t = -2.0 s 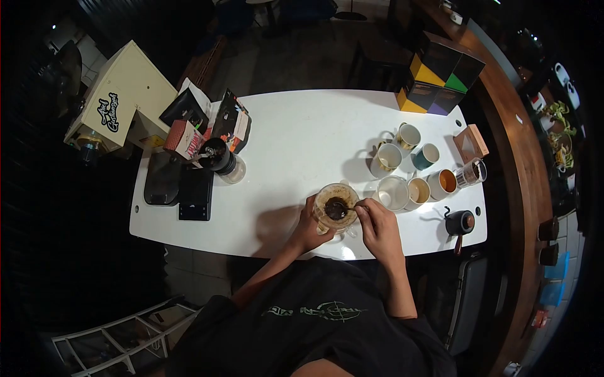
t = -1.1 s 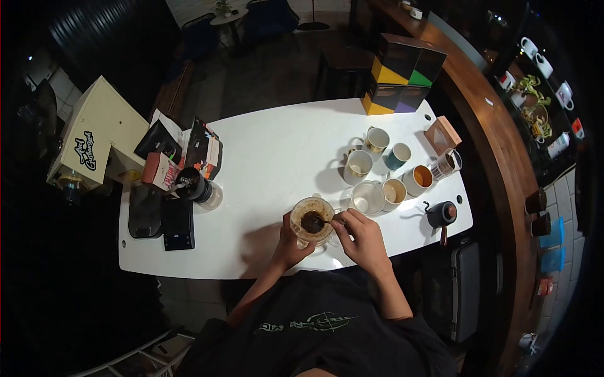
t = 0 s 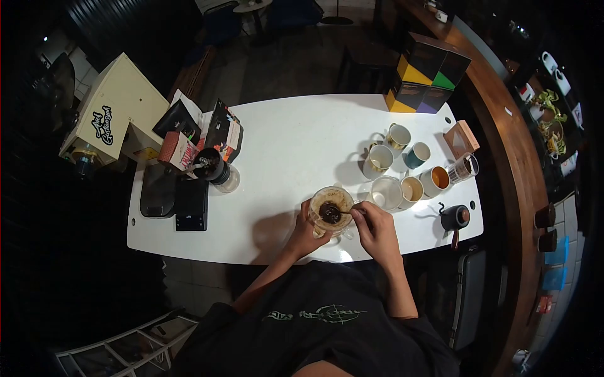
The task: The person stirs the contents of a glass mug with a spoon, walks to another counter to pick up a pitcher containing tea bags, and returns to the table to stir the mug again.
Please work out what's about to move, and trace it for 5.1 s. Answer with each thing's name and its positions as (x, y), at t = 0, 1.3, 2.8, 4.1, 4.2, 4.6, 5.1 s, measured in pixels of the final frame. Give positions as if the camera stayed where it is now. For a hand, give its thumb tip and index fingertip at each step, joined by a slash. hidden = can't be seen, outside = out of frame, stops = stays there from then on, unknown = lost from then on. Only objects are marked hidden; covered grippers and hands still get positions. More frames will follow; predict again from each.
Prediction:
right hand: (354, 213)/(355, 211) (369, 200)/(363, 208) (358, 210)/(360, 213) (351, 220)/(353, 219) stops

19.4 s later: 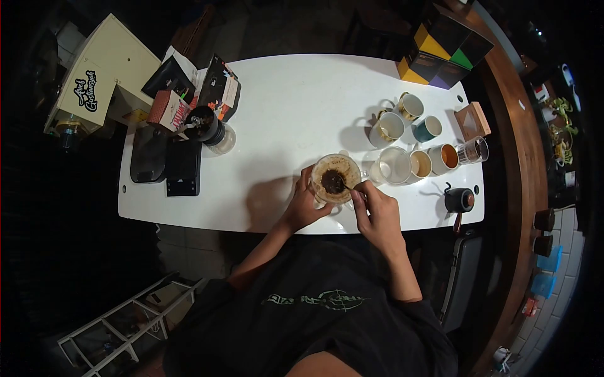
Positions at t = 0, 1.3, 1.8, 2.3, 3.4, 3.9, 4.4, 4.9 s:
right hand: (352, 195)/(357, 192) (352, 191)/(356, 192) (361, 189)/(364, 189) (364, 187)/(367, 189) (348, 194)/(355, 194) (356, 193)/(361, 193) (356, 193)/(362, 193) (364, 188)/(366, 188)

